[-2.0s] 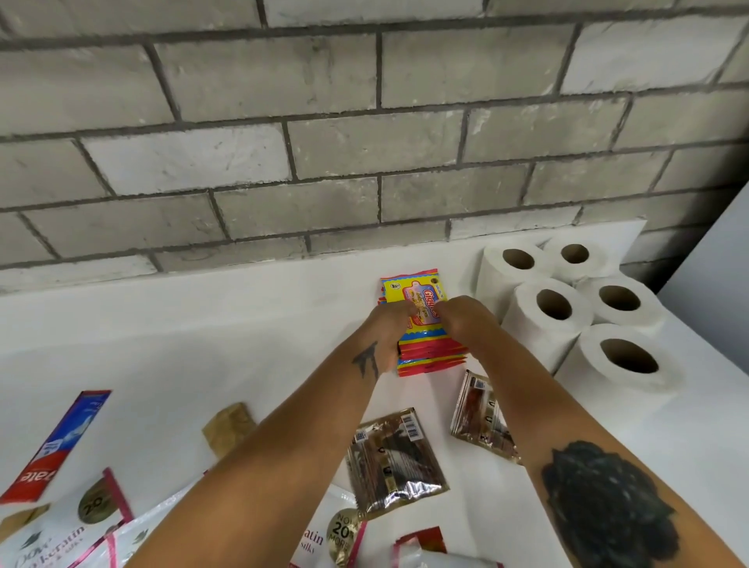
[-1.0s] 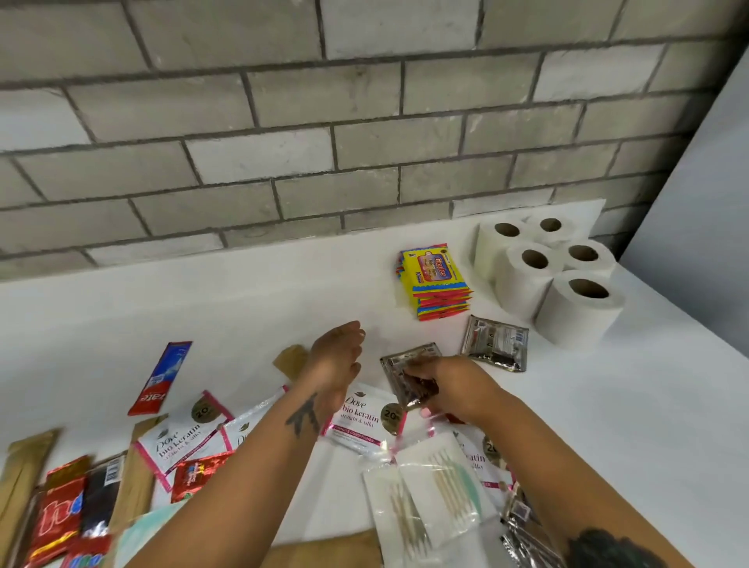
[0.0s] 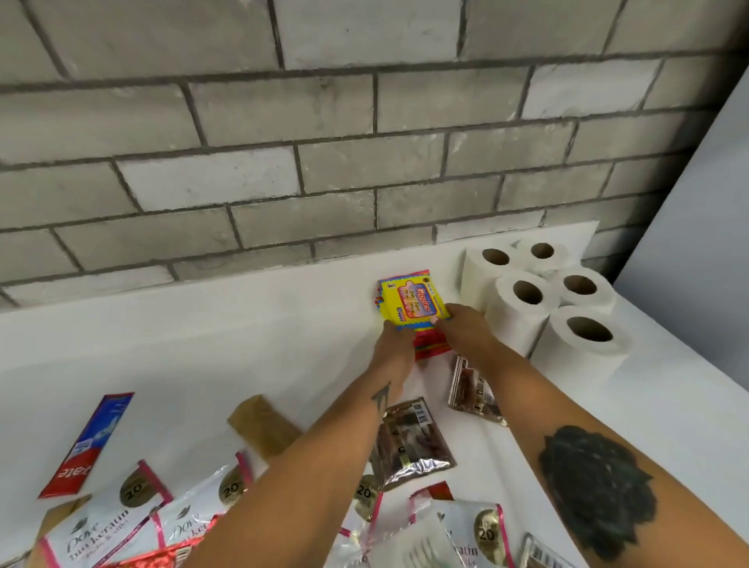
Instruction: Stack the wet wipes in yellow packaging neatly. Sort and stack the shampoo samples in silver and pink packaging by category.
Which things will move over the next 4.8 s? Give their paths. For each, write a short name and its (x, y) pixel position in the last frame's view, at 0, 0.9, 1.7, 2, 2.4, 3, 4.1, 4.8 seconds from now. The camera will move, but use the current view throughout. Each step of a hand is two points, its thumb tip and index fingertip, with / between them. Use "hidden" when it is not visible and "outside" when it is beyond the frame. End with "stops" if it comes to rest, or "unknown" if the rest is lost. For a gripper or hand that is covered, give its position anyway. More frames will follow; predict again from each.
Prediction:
silver Dove sachet: (410, 443) (393, 437) (389, 401) (359, 400) (355, 402) (366, 422) hidden hidden
silver Dove sachet: (476, 391) (476, 391) (476, 391) (476, 391) (478, 389) (416, 397) (363, 402) (353, 404)
pink-edged Dove sachet: (466, 532) (466, 532) (466, 532) (466, 532) (466, 532) (466, 532) (466, 532) (477, 513)
left hand: (410, 330)/(415, 325) (337, 419)/(354, 397) (377, 396)/(358, 403) (344, 391)/(334, 390) (342, 398)/(317, 376) (373, 371)/(377, 387) (353, 389)/(355, 364) (422, 489)/(430, 467)
right hand: (434, 318)/(435, 321) (410, 465)/(380, 424) (403, 409)/(396, 377) (400, 387)/(399, 372) (454, 418)/(460, 390) (448, 358)/(439, 359) (416, 407)/(400, 387) (475, 523)/(481, 508)

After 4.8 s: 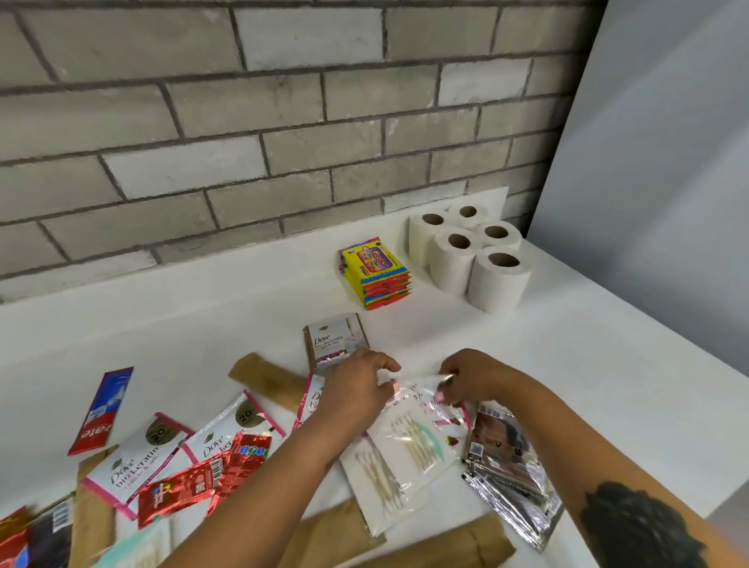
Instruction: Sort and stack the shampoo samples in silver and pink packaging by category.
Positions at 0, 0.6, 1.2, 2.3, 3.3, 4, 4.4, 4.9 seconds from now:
pink-edged Dove sachet: (439, 401) (434, 347) (363, 305) (263, 326) (254, 335) hidden hidden hidden
pink-edged Dove sachet: (311, 402) (311, 402) (311, 402) (311, 402) (326, 407) (264, 322) (258, 341) (269, 332)
left hand: (397, 381)/(401, 366) (396, 355)/(392, 342) (334, 305)/(337, 309) (248, 334)/(243, 322) (296, 383)/(301, 381) (262, 319)/(251, 319) (253, 340)/(223, 320) (283, 332)/(273, 320)
right hand: (437, 400)/(441, 391) (441, 333)/(434, 333) (378, 309)/(378, 291) (291, 324)/(277, 310) (343, 394)/(347, 382) (282, 323)/(277, 285) (283, 333)/(269, 324) (309, 330)/(299, 314)

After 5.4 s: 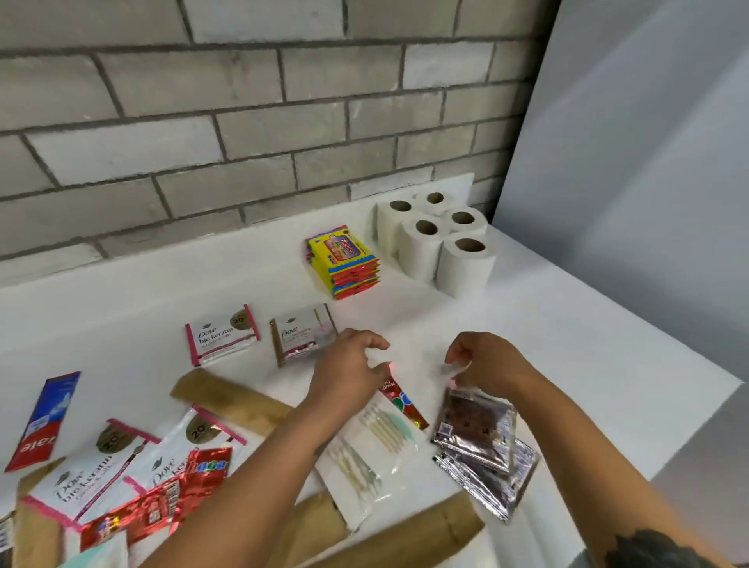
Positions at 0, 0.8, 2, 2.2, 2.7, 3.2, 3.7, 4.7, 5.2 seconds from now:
silver Dove sachet: (475, 426) (434, 348) (306, 324) (306, 329) (316, 327) (303, 328) stops
silver Dove sachet: (491, 475) (491, 475) (491, 475) (491, 475) (491, 475) (491, 475) (504, 469) (466, 387) (350, 344)
left hand: (392, 361)/(388, 343) (389, 327)/(423, 380) (301, 334)/(284, 305) (303, 336)/(289, 307) (306, 328)/(289, 297) (412, 370)/(412, 346) (491, 466)/(459, 401) (423, 349)/(432, 336) (340, 345)/(323, 335)
right hand: (452, 384)/(451, 362) (436, 361)/(455, 343) (333, 319)/(321, 301) (327, 317)/(315, 306) (328, 325)/(323, 300) (426, 362)/(420, 342) (494, 424)/(489, 393) (470, 379)/(471, 357) (350, 348)/(370, 311)

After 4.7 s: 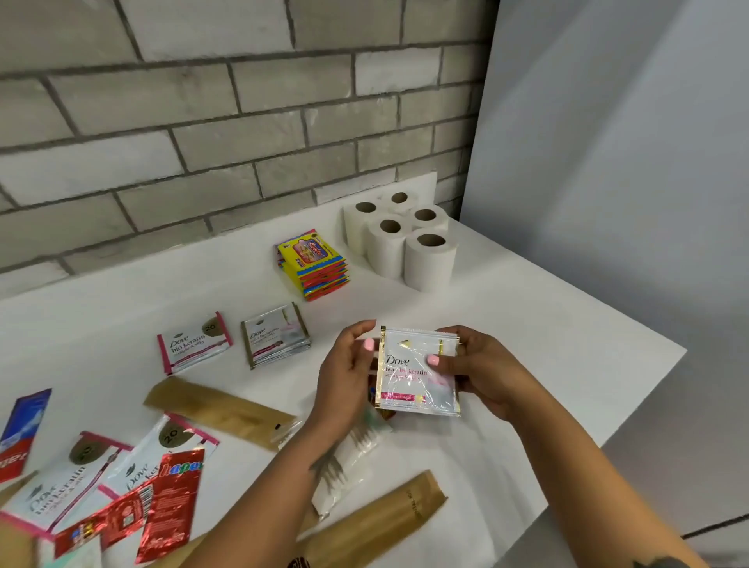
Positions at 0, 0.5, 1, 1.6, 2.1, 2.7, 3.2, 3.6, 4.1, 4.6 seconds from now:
silver Dove sachet: (418, 370) (315, 340) (271, 330) (278, 332) (283, 328) stops
left hand: (379, 339)/(386, 325) (303, 342)/(287, 334) (249, 331)/(244, 309) (239, 332)/(239, 314) (103, 436)/(124, 407) outside outside outside outside outside
right hand: (425, 364)/(426, 343) (313, 344)/(330, 307) (290, 318)/(275, 310) (290, 308)/(290, 292) (203, 373)/(198, 349) (140, 474)/(127, 448) (38, 539)/(35, 500) outside outside outside

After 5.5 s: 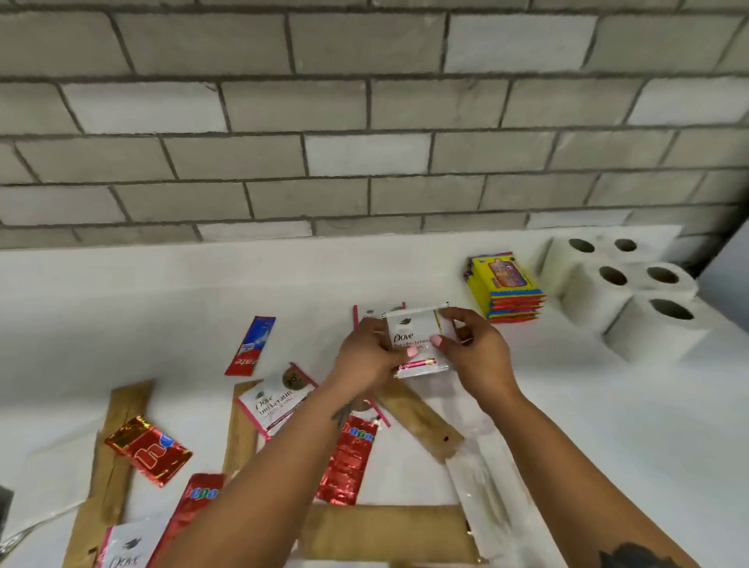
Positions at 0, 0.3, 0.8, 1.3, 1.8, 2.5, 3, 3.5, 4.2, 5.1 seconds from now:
silver Dove sachet: (420, 341) (456, 332) (455, 338) (456, 339) (446, 338) (431, 349) stops
silver Dove sachet: outside outside outside outside outside outside outside outside outside (234, 358)
left hand: (421, 351)/(408, 335) (454, 333)/(438, 308) (448, 339)/(442, 319) (449, 342)/(440, 320) (439, 320)/(428, 304) (118, 431)/(125, 398) (5, 529)/outside outside outside (237, 340)/(227, 332)
right hand: (433, 336)/(439, 312) (477, 329)/(476, 309) (473, 339)/(468, 323) (474, 340)/(468, 317) (452, 321)/(445, 307) (165, 419)/(150, 400) (18, 525)/(8, 485) (10, 520)/(26, 477) outside (263, 360)/(291, 328)

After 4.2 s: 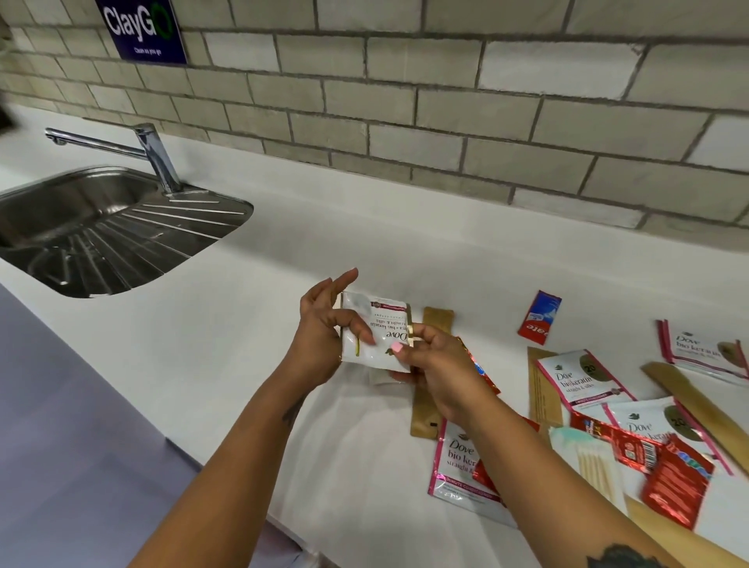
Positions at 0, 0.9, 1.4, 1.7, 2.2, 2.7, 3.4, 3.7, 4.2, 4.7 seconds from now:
silver Dove sachet: (376, 331) (645, 328) outside outside outside outside outside outside outside outside
left hand: (373, 340)/(382, 333) (640, 311)/(636, 300) outside outside outside outside outside/(745, 320) outside outside outside
right hand: (390, 346)/(390, 332) (655, 341)/(674, 320) outside outside outside outside outside outside outside outside

